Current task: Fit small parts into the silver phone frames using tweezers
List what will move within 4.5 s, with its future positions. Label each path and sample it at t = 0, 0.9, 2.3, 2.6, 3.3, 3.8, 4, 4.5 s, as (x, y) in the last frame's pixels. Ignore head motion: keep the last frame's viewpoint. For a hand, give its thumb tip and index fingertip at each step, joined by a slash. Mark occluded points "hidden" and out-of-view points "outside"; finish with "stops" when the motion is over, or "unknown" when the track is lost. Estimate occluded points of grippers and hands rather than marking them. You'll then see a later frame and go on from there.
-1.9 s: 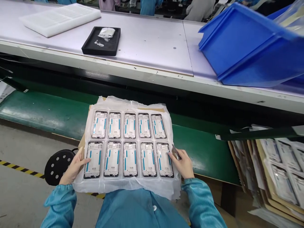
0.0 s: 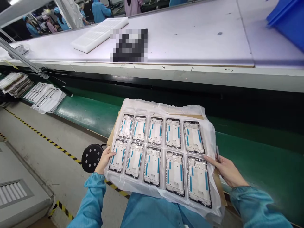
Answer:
clear plastic tray of ten silver phone frames: (154, 148) (154, 146) (155, 147) (154, 146) (154, 145) (157, 144) (161, 148) (183, 163)
metal tweezers: (218, 154) (217, 153) hidden (218, 154) (218, 153) (258, 164) (285, 180) outside
left hand: (117, 153)/(116, 147) (118, 153)/(116, 147) (118, 153)/(116, 147) (118, 152)/(116, 146) (119, 153)/(115, 147) (114, 152)/(110, 145) (112, 153)/(109, 146) (124, 152)/(120, 144)

